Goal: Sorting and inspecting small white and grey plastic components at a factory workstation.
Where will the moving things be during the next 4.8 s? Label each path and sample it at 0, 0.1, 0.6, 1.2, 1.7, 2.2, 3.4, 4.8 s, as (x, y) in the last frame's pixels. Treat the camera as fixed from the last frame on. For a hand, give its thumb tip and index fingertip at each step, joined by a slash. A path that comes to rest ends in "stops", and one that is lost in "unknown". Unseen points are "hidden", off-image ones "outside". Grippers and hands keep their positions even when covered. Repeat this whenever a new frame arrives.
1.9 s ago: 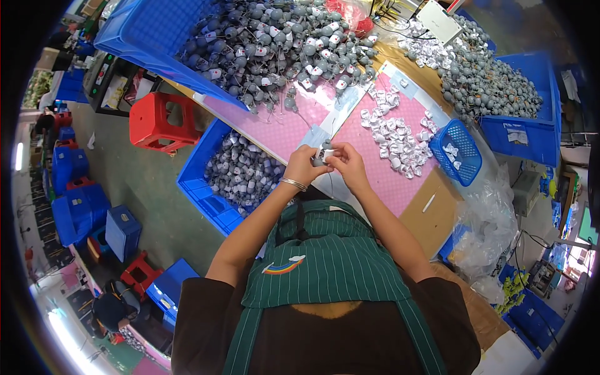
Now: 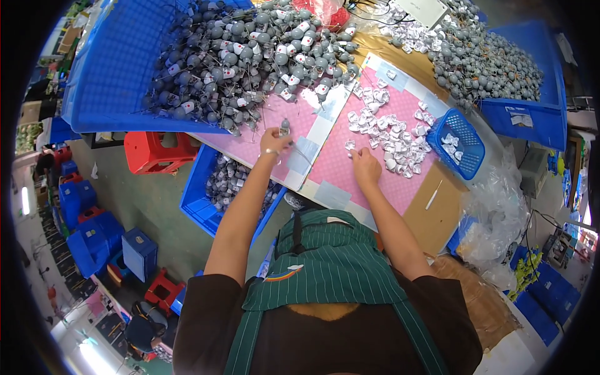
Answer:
grey toy figure with white belly: (284, 128) (291, 144) (298, 171) (305, 170) (309, 177) (244, 184) hidden hidden
white plastic shell piece: (352, 153) (347, 155) (338, 156) (313, 172) (310, 176) (245, 183) hidden hidden
white plastic shell piece: (350, 145) (350, 145) (350, 145) (350, 145) (350, 145) (350, 145) (350, 159) (313, 170)
left hand: (291, 135)/(283, 129) (297, 153)/(288, 145) (307, 183)/(298, 170) (313, 184)/(298, 168) (314, 192)/(305, 173) (252, 188)/(242, 178) (298, 163)/(298, 157) (312, 182)/(307, 159)
right hand: (352, 154)/(360, 153) (349, 153)/(356, 154) (340, 159)/(341, 152) (312, 177)/(315, 167) (310, 180)/(310, 169) (329, 172)/(333, 162) (347, 160)/(348, 155) (316, 172)/(319, 157)

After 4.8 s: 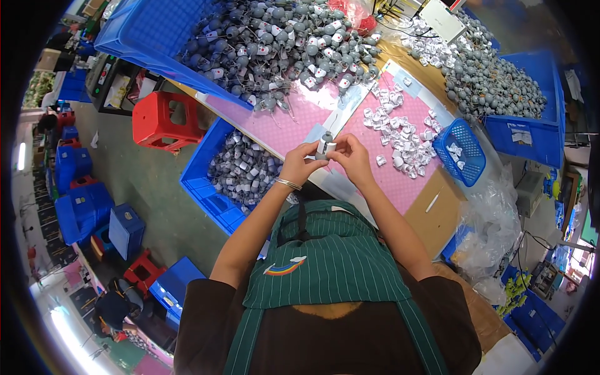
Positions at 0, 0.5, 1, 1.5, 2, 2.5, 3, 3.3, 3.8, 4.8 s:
grey toy figure with white belly: (323, 146) (320, 157) (325, 161) (318, 156) (324, 162) hidden hidden hidden hidden hidden
white plastic shell piece: (331, 147) (325, 157) (329, 161) (325, 158) (324, 162) hidden hidden hidden hidden hidden
grey toy figure with white belly: hidden hidden hidden hidden hidden hidden hidden hidden (310, 145) (324, 152)
white plastic shell piece: (381, 160) (381, 160) (381, 160) (381, 160) (381, 160) (381, 160) (379, 160) (376, 160) (339, 148) (329, 156)
left hand: (324, 163)/(322, 141) (320, 172)/(322, 154) (323, 175)/(328, 159) (320, 173)/(314, 154) (323, 176)/(327, 160) (261, 170)/(257, 160) (269, 106)/(269, 104) (267, 116)/(265, 111) (314, 154)/(311, 144) (331, 168)/(319, 150)
right hand: (330, 154)/(335, 141) (323, 163)/(324, 150) (327, 166)/(326, 151) (325, 164)/(328, 152) (326, 165)/(323, 152) (349, 163)/(351, 156) (377, 169)/(386, 161) (372, 164)/(378, 156) (337, 153)/(339, 144) (330, 162)/(336, 149)

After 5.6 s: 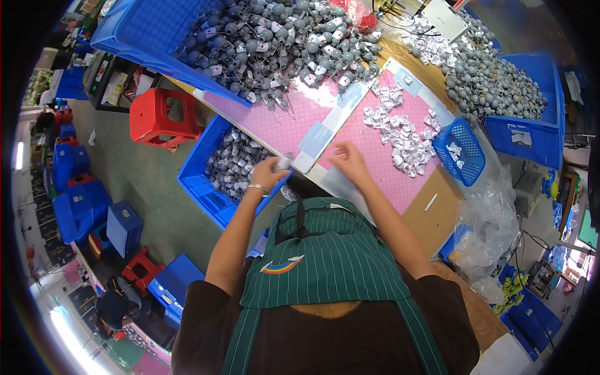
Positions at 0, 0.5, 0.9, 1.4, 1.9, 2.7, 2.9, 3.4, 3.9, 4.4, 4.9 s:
grey toy figure with white belly: hidden hidden hidden (313, 121) (318, 148) (323, 152) (321, 156) (257, 165) hidden hidden hidden
white plastic shell piece: hidden (382, 140) (371, 153) (351, 149) (329, 151) (323, 152) (321, 155) (256, 166) hidden hidden hidden
grey toy figure with white belly: hidden hidden hidden hidden hidden hidden hidden hidden (275, 90) (289, 100) (317, 143)
white plastic shell piece: hidden hidden hidden hidden hidden hidden hidden hidden (379, 127) (365, 132) (336, 144)
left hand: (286, 174)/(279, 160) (272, 117)/(268, 112) (284, 101)/(283, 100) (305, 117)/(313, 113) (313, 146)/(318, 138) (318, 160)/(322, 147) (319, 169)/(318, 151) (261, 174)/(254, 166) (271, 104)/(273, 97) (291, 106)/(287, 100) (315, 147)/(319, 134)
right hand: (332, 157)/(338, 146) (380, 147)/(386, 142) (369, 155)/(374, 155) (347, 151)/(352, 148) (327, 157)/(329, 147) (319, 159)/(326, 145) (314, 163)/(321, 151) (336, 160)/(342, 152) (379, 130)/(382, 123) (368, 135)/(367, 131) (335, 150)/(335, 142)

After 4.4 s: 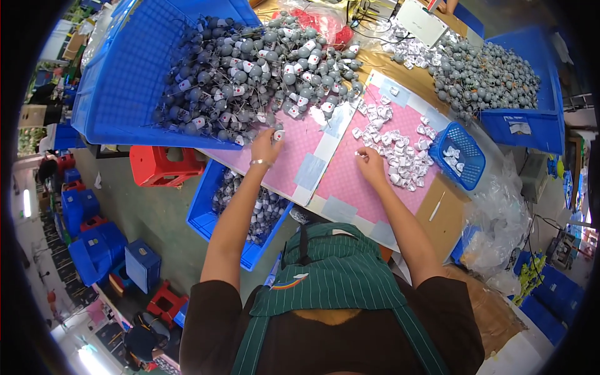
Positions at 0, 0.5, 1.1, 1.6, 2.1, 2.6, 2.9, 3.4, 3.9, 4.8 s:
grey toy figure with white belly: (277, 134) (310, 179) (316, 182) (316, 192) (314, 196) (305, 200) hidden hidden hidden hidden
white plastic shell piece: (358, 154) (328, 177) (324, 185) (320, 194) (318, 194) (308, 198) hidden hidden hidden hidden
grey toy figure with white belly: hidden hidden hidden hidden hidden hidden hidden (251, 139) (273, 166) (315, 168)
white plastic shell piece: (357, 133) (357, 133) (357, 133) (357, 133) (357, 133) (357, 133) (357, 133) (357, 135) (359, 153) (338, 184)
left hand: (280, 140)/(276, 135) (308, 185)/(310, 169) (311, 195)/(310, 177) (314, 204)/(313, 181) (319, 212)/(311, 188) (305, 213)/(302, 194) (258, 189)/(252, 181) (264, 138)/(251, 146) (273, 173)/(271, 166) (315, 183)/(314, 173)
right hand: (361, 157)/(360, 152) (328, 183)/(326, 175) (324, 192)/(325, 179) (318, 201)/(320, 182) (319, 199)/(319, 185) (311, 204)/(314, 192) (348, 186)/(351, 179) (356, 142)/(360, 133) (357, 154)/(359, 148) (340, 178)/(339, 174)

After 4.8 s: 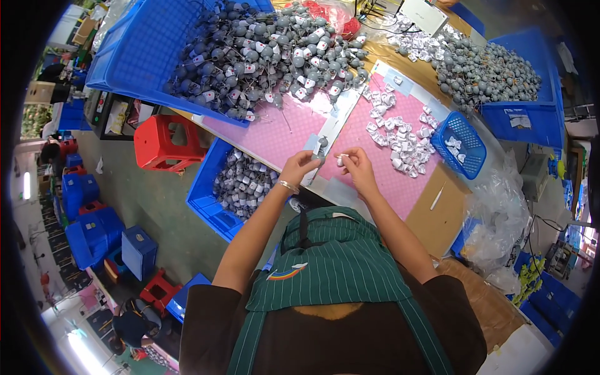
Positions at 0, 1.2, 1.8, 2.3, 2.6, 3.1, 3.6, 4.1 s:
grey toy figure with white belly: (319, 148) (321, 163) (322, 167) (287, 178) hidden hidden hidden hidden
white plastic shell piece: (341, 159) (325, 167) (318, 168) (282, 179) hidden hidden hidden hidden
white plastic shell piece: hidden hidden hidden hidden hidden hidden (370, 131) (360, 142)
left hand: (318, 163)/(318, 154) (320, 178)/(319, 162) (318, 180)/(321, 165) (286, 186)/(286, 178) (255, 162)/(253, 159) (251, 111)/(253, 116) (278, 144)/(278, 138) (299, 131)/(279, 136)
right hand: (343, 158)/(342, 154) (329, 168)/(335, 161) (326, 165)/(320, 155) (326, 174)/(325, 170) (354, 161)/(354, 158) (372, 150)/(372, 150) (369, 136)/(372, 128) (361, 142)/(360, 136)

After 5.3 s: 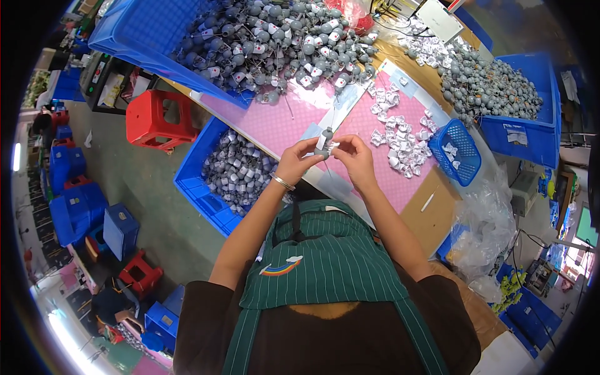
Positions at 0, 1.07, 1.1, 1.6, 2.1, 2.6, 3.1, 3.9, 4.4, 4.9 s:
grey toy figure with white belly: (324, 142) (321, 148) (321, 148) (321, 146) (324, 153) (329, 161) (325, 166) hidden hidden hidden
white plastic shell piece: (333, 145) (330, 154) (329, 154) (334, 151) (330, 158) (335, 163) (326, 164) hidden hidden hidden
grey toy figure with white belly: (268, 96) (268, 96) (268, 96) (268, 96) (268, 96) (268, 96) (268, 96) (268, 96) (275, 97) (315, 143)
white plastic shell piece: hidden hidden hidden hidden hidden hidden hidden (374, 139) (372, 157) (342, 151)
left hand: (321, 158)/(320, 141) (309, 161)/(317, 141) (309, 162)/(317, 141) (313, 161)/(318, 140) (313, 166)/(318, 143) (317, 175)/(326, 153) (325, 179)/(327, 157) (269, 128)/(263, 123) (275, 110)/(269, 106) (322, 158)/(316, 149)
right hand: (334, 150)/(337, 143) (328, 159)/(337, 151) (328, 159)/(337, 150) (332, 159)/(339, 148) (330, 166)/(339, 150) (331, 171)/(332, 151) (324, 173)/(328, 156) (370, 147)/(375, 136) (369, 157)/(371, 152) (343, 153)/(344, 145)

